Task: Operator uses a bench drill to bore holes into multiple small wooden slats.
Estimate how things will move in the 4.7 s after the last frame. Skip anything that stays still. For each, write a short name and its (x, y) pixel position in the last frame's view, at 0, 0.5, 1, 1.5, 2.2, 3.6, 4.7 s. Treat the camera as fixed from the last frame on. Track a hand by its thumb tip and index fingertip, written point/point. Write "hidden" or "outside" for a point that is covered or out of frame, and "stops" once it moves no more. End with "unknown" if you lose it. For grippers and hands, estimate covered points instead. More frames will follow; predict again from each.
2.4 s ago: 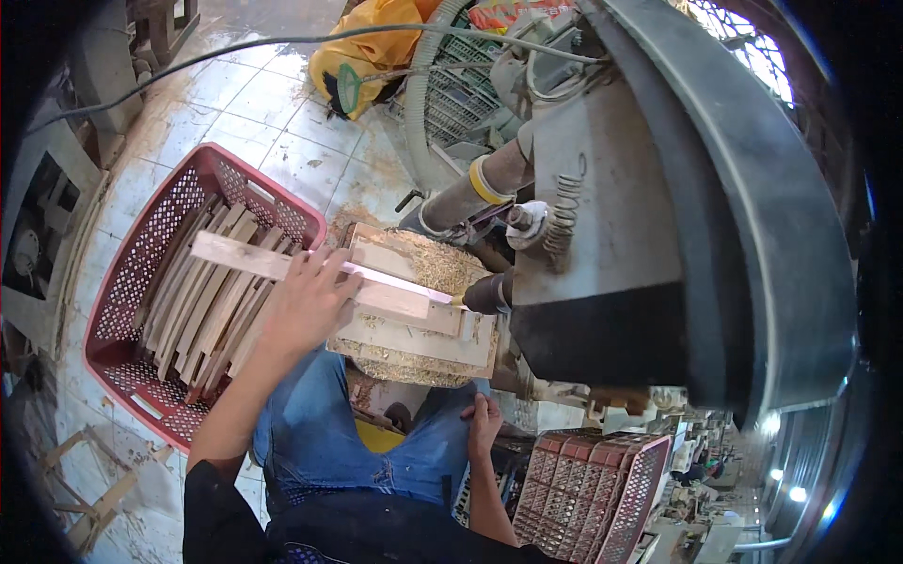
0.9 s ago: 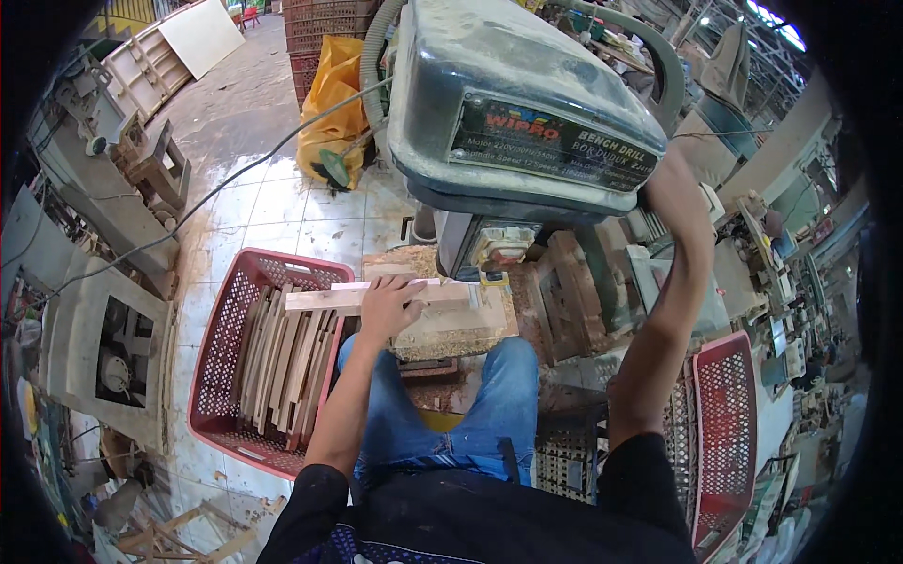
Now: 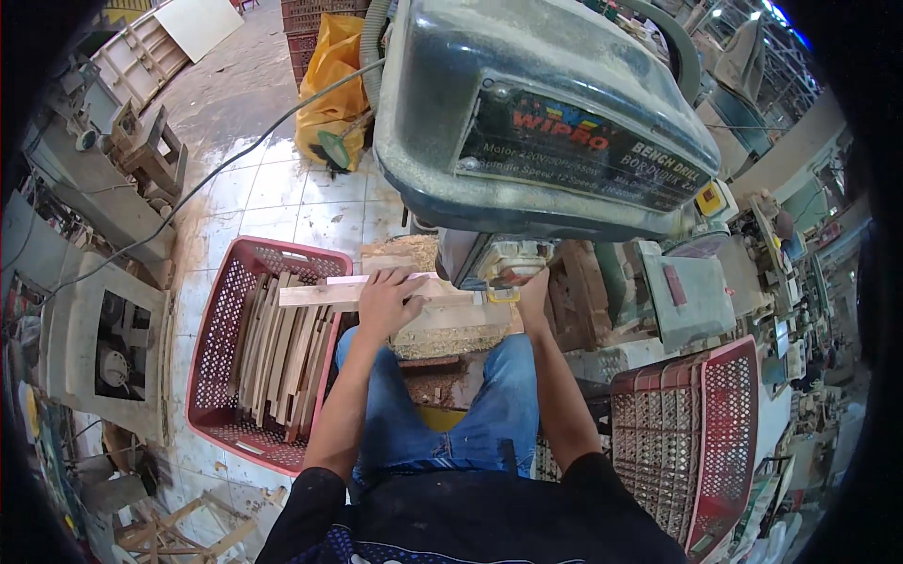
pale wooden slat: (375, 293) (375, 296) (380, 287) (379, 318) (377, 287) stops
bench drill feed lever with black grip: hidden (520, 257) hidden hidden hidden (576, 293) (528, 272)
left hand: (421, 300)/(423, 278) (418, 299)/(424, 277) (417, 298)/(415, 275) (417, 328)/(419, 309) (429, 299)/(426, 277) stops
right hand: (510, 259)/(514, 264) (508, 255)/(517, 248) (701, 354)/(671, 303) (579, 366)/(561, 355) (544, 358)/(526, 353) (568, 312)/(574, 297) (516, 280)/(528, 283)

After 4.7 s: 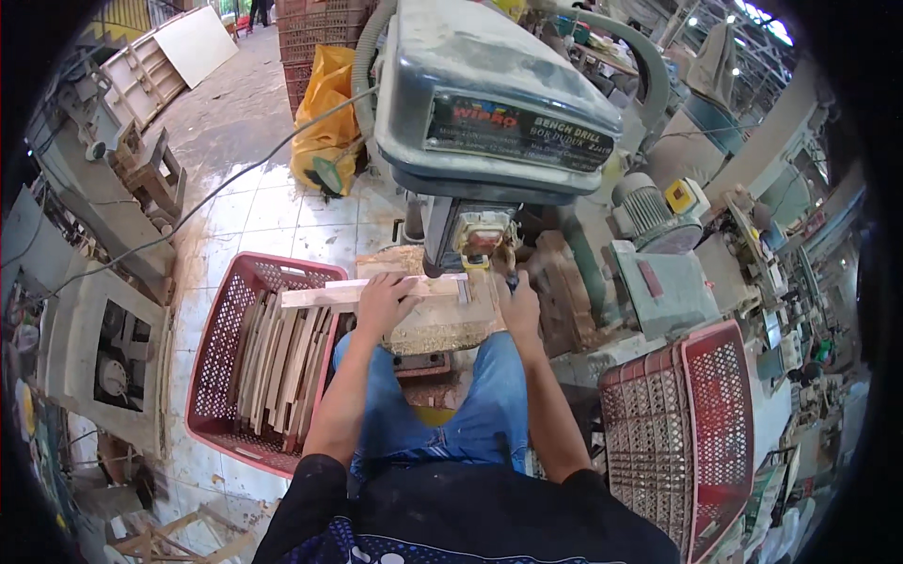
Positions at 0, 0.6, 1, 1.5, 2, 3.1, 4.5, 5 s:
pale wooden slat: (371, 292) (374, 290) (373, 293) (302, 340) (351, 350) (373, 290) stops
bench drill feed lever with black grip: (511, 271) (582, 258) hidden hidden hidden hidden (556, 274) (533, 287)
left hand: (417, 299)/(414, 280) (420, 297)/(415, 279) (416, 304)/(416, 287) (254, 295)/(278, 284) (330, 340)/(319, 315) (396, 299)/(396, 280) (408, 300)/(408, 279) (408, 299)/(407, 280)
right hand: (500, 279)/(512, 281) (626, 294)/(608, 260) (644, 328)/(610, 300) (438, 378)/(433, 359) (438, 368)/(425, 362) (538, 357)/(527, 356) (560, 282)/(569, 279) (521, 287)/(526, 298)

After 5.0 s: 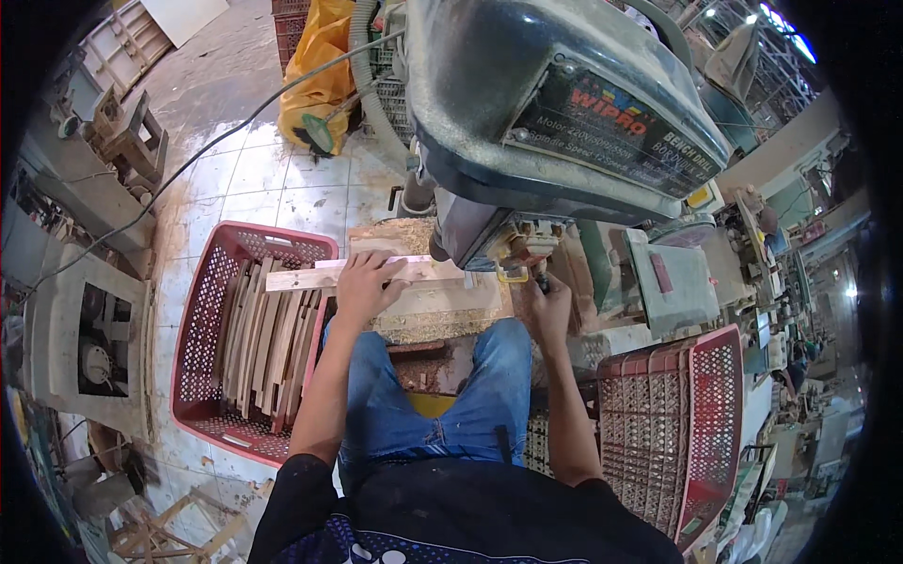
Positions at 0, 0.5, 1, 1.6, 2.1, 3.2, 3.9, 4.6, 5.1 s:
pale wooden slat: (365, 275) (362, 276) (363, 272) (369, 329) (332, 280) (355, 278) (364, 277) stops
bench drill feed lever with black grip: (540, 278) (552, 274) (567, 270) hidden hidden hidden (541, 276) (513, 246) hidden
left hand: (403, 284)/(402, 262) (396, 285)/(398, 263) (398, 283)/(400, 261) (400, 333)/(406, 313) (377, 292)/(374, 270) (407, 285)/(401, 262) (416, 284)/(412, 262) stops
right hand: (528, 278)/(532, 289) (488, 217)/(495, 215) (585, 300)/(572, 277) (586, 343)/(560, 330) (539, 338)/(517, 334) (578, 30)/(569, 27) (528, 283)/(537, 284) (498, 241)/(505, 241) (720, 311)/(688, 250)

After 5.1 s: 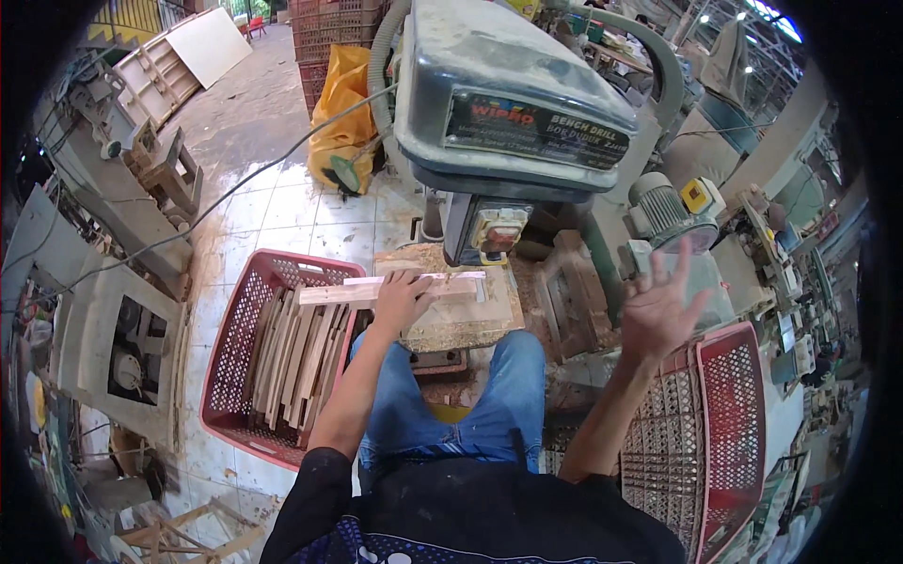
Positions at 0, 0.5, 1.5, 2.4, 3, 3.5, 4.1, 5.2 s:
pale wooden slat: (388, 290) (423, 348) hidden hidden hidden hidden hidden hidden
pale wooden slat: hidden hidden hidden hidden (328, 361) (289, 367) (332, 332) (389, 292)
left hand: (433, 297)/(431, 281) (452, 325)/(458, 327) outside (238, 350)/(248, 344) (329, 377)/(322, 369) (268, 374)/(305, 370) (336, 338)/(334, 318) (430, 300)/(430, 281)
right hand: (710, 290)/(671, 238) (491, 374)/(475, 371) (774, 386)/(765, 371) (539, 362)/(536, 370) (542, 354)/(541, 370) (540, 352)/(542, 367) (538, 353)/(537, 367) (579, 295)/(567, 306)

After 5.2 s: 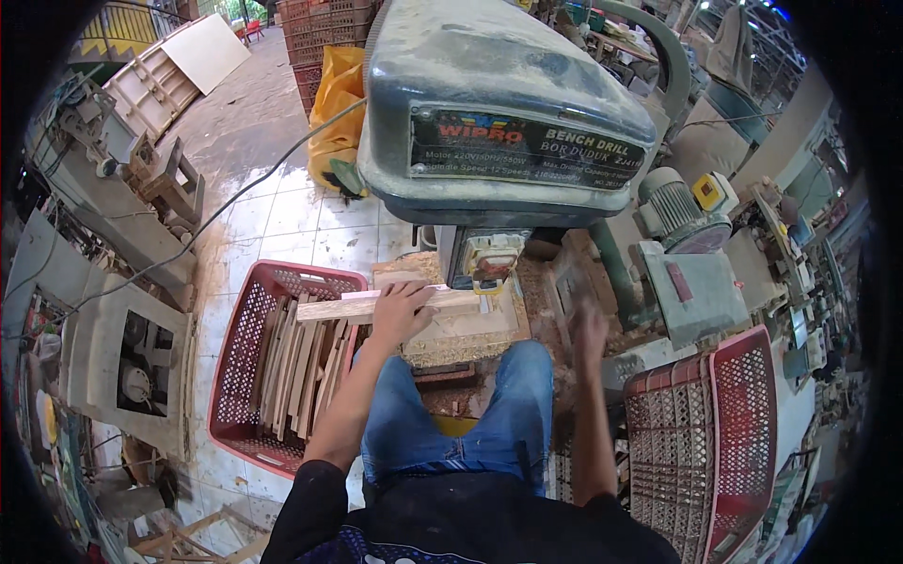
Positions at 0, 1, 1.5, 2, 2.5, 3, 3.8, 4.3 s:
bench drill feed lever with black grip: hidden (598, 249) (549, 295) (569, 293) (595, 292) hidden hidden hidden
left hand: (431, 311)/(430, 292) (435, 311)/(433, 290) (432, 312)/(431, 290) (434, 313)/(432, 293) (430, 310)/(427, 289) (420, 327)/(427, 307) (421, 311)/(419, 293) (439, 312)/(433, 292)
right hand: (586, 303)/(574, 314) (617, 249)/(612, 223) (537, 296)/(548, 299) (511, 253)/(517, 247) (625, 321)/(603, 293) (555, 363)/(537, 357) (552, 360)/(533, 354) (654, 213)/(635, 196)

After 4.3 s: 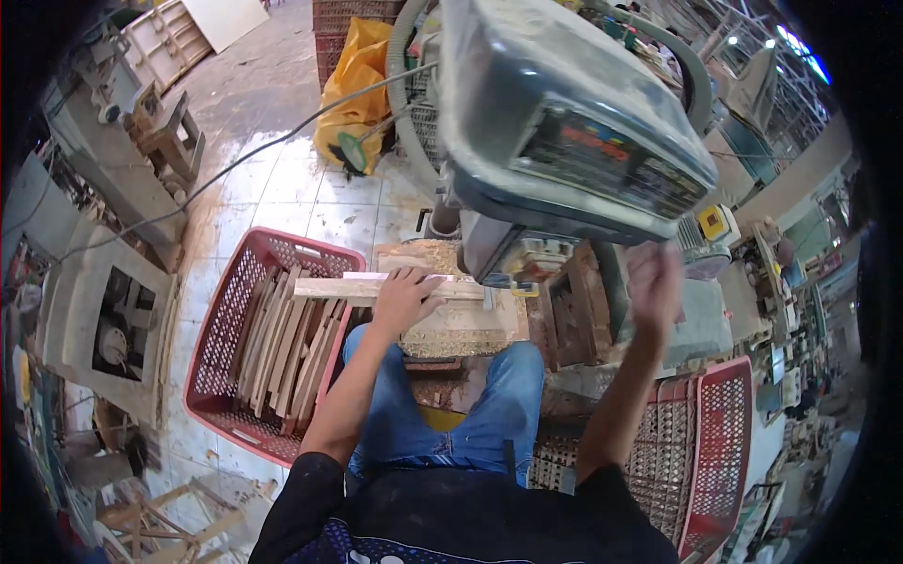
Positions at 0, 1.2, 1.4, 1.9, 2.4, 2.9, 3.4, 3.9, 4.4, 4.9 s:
pale wooden slat: (389, 289) (392, 290) (393, 287) (391, 287) (392, 285) (333, 349) (354, 349) (353, 329) (358, 283) (391, 286)
bench drill feed lever with black grip: hidden (579, 307) (563, 299) (551, 291) hidden hidden hidden hidden hidden hidden
left hand: (442, 302)/(439, 280) (442, 301)/(440, 280) (445, 299)/(443, 278) (444, 299)/(442, 279) (441, 298)/(438, 280) (327, 293)/(340, 278) (313, 313)/(307, 294) (377, 348)/(375, 316) (387, 298)/(386, 278) (422, 299)/(425, 279)
right hand: (674, 240)/(659, 221) (563, 303)/(572, 318) (550, 290)/(557, 306) (542, 289)/(547, 297) (699, 348)/(669, 304) (520, 381)/(496, 375) (414, 405)/(404, 399) (524, 343)/(500, 341) (543, 377)/(530, 374) (554, 348)/(538, 349)

